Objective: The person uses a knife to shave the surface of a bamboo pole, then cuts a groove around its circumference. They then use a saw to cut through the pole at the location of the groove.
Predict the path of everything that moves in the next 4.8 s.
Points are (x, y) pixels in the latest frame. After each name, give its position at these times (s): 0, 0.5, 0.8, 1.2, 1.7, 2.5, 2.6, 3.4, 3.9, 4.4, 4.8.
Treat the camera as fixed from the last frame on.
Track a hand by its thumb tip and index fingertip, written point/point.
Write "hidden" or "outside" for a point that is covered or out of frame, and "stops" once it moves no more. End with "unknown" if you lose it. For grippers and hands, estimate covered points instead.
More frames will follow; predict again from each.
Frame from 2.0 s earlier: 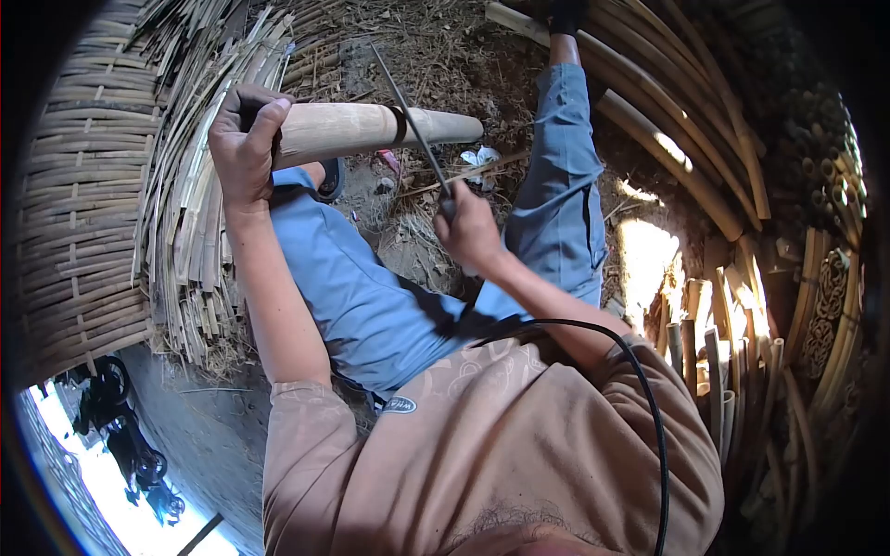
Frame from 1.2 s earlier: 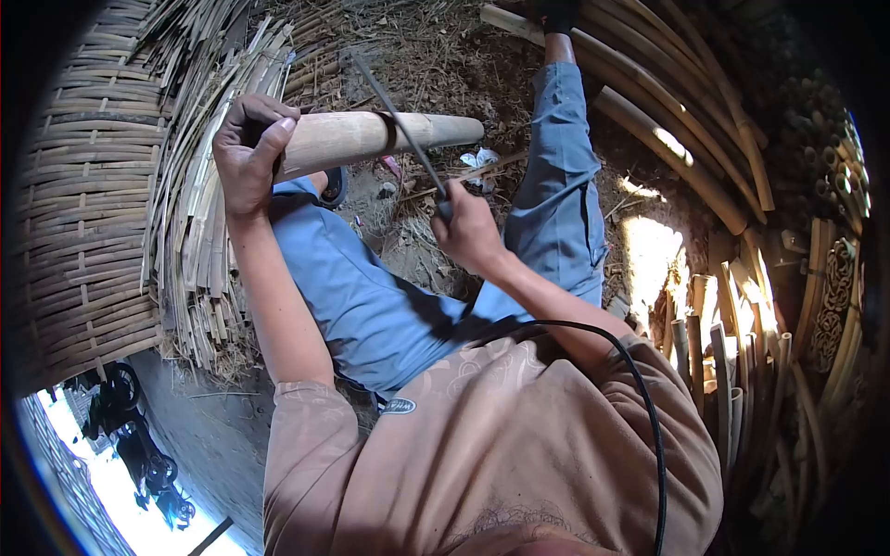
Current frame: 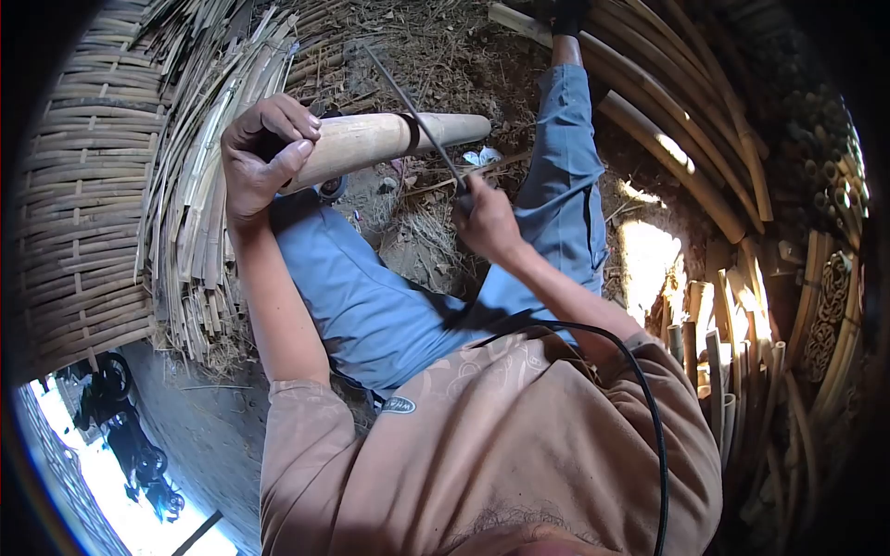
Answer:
pale bamboo pole: (381, 139) (383, 142) (389, 140) (389, 139) (387, 137) (342, 174) (331, 164) (308, 176) (308, 166) (319, 119) (321, 115)
long knife with grey handle: (427, 133) (445, 138) (423, 136) (418, 143) (459, 139) (484, 148) (494, 153) (484, 159) (453, 168) (478, 144) (474, 185)
left hand: (309, 142)/(299, 140) (305, 152)/(294, 151) (306, 147)/(296, 146) (306, 145)/(296, 144) (304, 145)/(295, 136) (327, 98)/(266, 90) (303, 77)/(224, 90) (279, 83)/(209, 99) (277, 94)/(211, 101) (263, 86)/(236, 88) (280, 84)/(243, 81)
right hand: (464, 202)/(468, 186) (462, 195)/(468, 182) (455, 205)/(462, 187) (461, 198)/(468, 186) (473, 186)/(479, 173) (492, 180)/(494, 170) (494, 176)/(500, 170) (499, 195)/(501, 188) (468, 212)/(468, 193) (500, 174)/(513, 163) (470, 208)/(483, 211)

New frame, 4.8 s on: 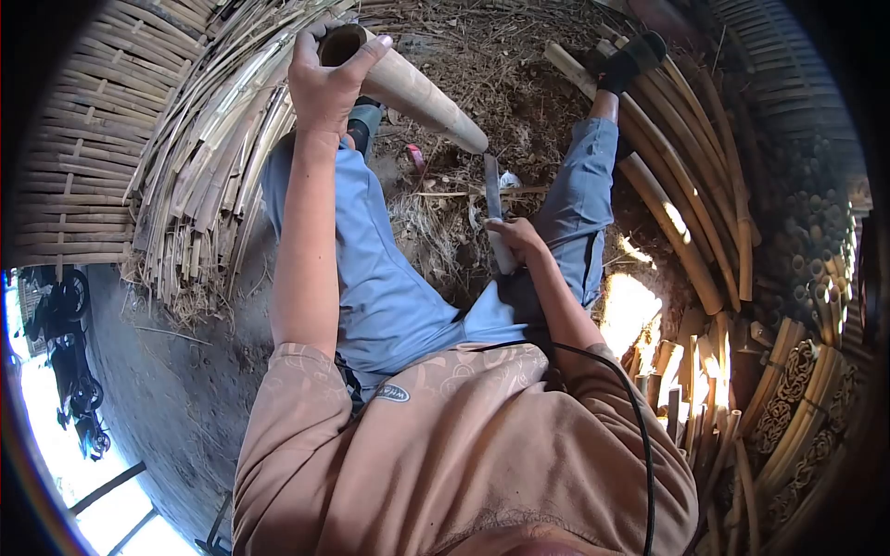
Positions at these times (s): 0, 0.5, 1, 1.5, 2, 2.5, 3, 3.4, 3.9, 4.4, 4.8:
pale bamboo pole: (409, 89) (414, 88) (413, 93) (401, 99) (410, 104) (412, 105) (428, 111) (434, 116) (435, 118) (445, 121) (448, 125)
long knife with grey handle: (494, 203) (498, 183) (500, 168) (494, 176) (478, 160) (469, 146) (465, 150) (465, 147) (474, 145) (485, 138) (491, 141)
left hand: (388, 44)/(347, 27) (409, 42)/(352, 17) (410, 43)/(340, 17) (351, 60)/(335, 47) (364, 62)/(351, 55) (365, 59)/(352, 53) (382, 103)/(382, 73) (384, 113)/(387, 82) (385, 123)/(394, 89) (391, 131)/(405, 96) (393, 142)/(409, 107)
right hand: (485, 223)/(495, 229) (481, 217)/(495, 221) (470, 229)/(481, 226) (494, 235)/(508, 226) (480, 203)/(486, 203) (468, 194)/(471, 196) (471, 209)/(473, 203) (474, 212)/(476, 206) (474, 202)/(478, 196) (480, 179)/(486, 177) (484, 181)/(491, 182)

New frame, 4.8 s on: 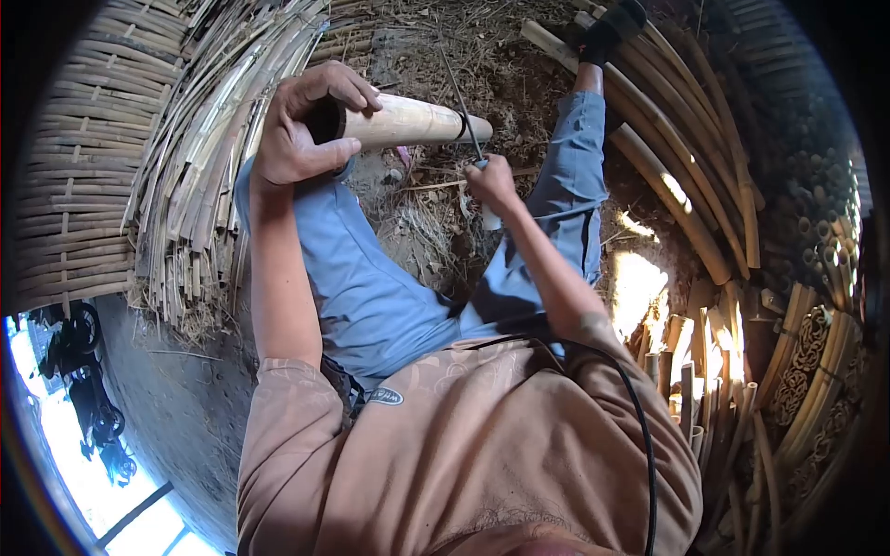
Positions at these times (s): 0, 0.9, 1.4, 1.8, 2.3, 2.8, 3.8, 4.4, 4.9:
pale bamboo pole: (403, 121) (410, 114) (424, 114) (426, 112) (434, 117) (443, 119) (447, 120) (461, 126) (461, 134)
long knife with grey handle: (470, 128) (476, 134) (445, 131) (444, 131) (478, 145) (488, 139) (458, 133) (475, 130) (479, 134)
left hand: (349, 147)/(360, 109) (350, 93)/(338, 66) (336, 68)/(339, 63) (334, 71)/(337, 61) (343, 77)/(345, 66) (357, 98)/(363, 74) (367, 113)/(373, 84) (373, 140)/(384, 106) (378, 161)/(393, 128)
right hand: (468, 169)/(476, 170) (480, 166)/(491, 156) (461, 185)/(468, 181) (460, 186)/(469, 186) (476, 176)/(481, 178) (486, 169)/(490, 170) (474, 189)/(478, 188) (486, 180)/(490, 178) (492, 187)/(494, 186)

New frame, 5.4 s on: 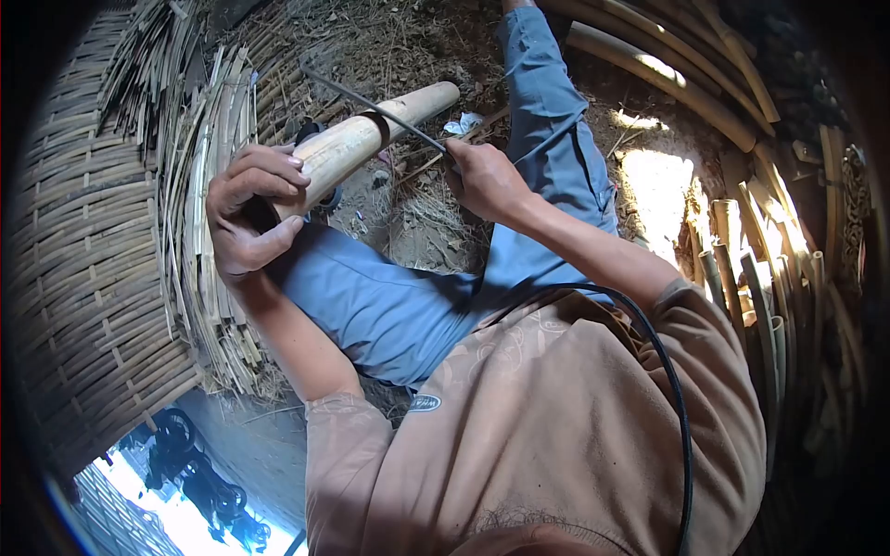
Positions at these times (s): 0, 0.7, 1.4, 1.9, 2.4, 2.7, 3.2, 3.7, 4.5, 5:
pale bamboo pole: (356, 140) (365, 134) (366, 132) (338, 119) (345, 99) (334, 91) (344, 113) (340, 118) (351, 116) (354, 120)
long knife with grey handle: (399, 122) (419, 104) (439, 101) (456, 110) (451, 109) (458, 116) (392, 133) (452, 111) (418, 105) (443, 98)
left hand: (293, 226)/(294, 195) (307, 217)/(308, 180) (309, 198)/(303, 165) (247, 138)/(226, 132) (199, 129)/(218, 122) (231, 86)/(204, 100) (246, 178)/(217, 130) (254, 173)/(224, 127) (263, 175)/(238, 134) (272, 179)/(247, 132)
right hand: (459, 162)/(457, 157) (459, 148)/(462, 147) (460, 137)/(459, 136) (472, 151)/(476, 145) (472, 165)/(476, 157) (475, 164)/(480, 158) (435, 170)/(442, 163) (467, 147)/(466, 142) (455, 163)/(458, 153) (472, 143)/(469, 138)

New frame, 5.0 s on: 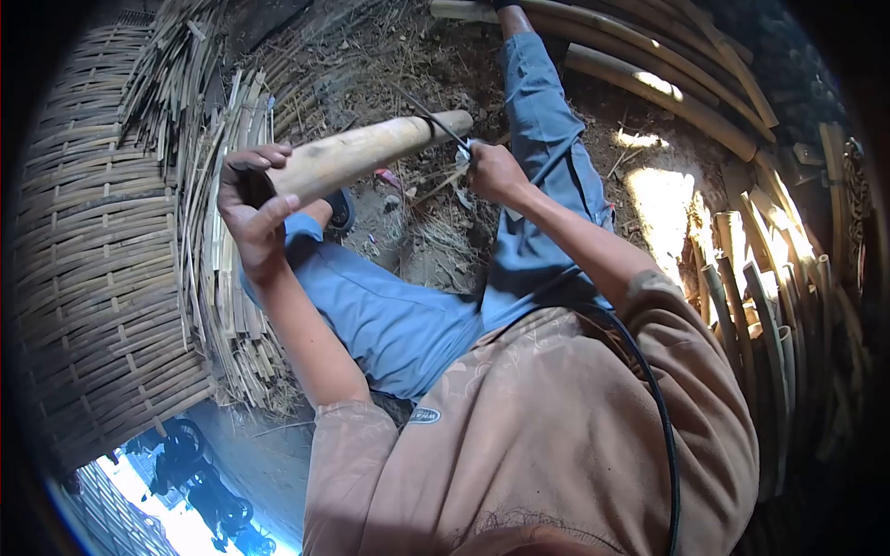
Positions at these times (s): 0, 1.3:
long knife with grey handle: (444, 126) (421, 137)
right hand: (472, 169)/(470, 164) (462, 190)/(464, 181)

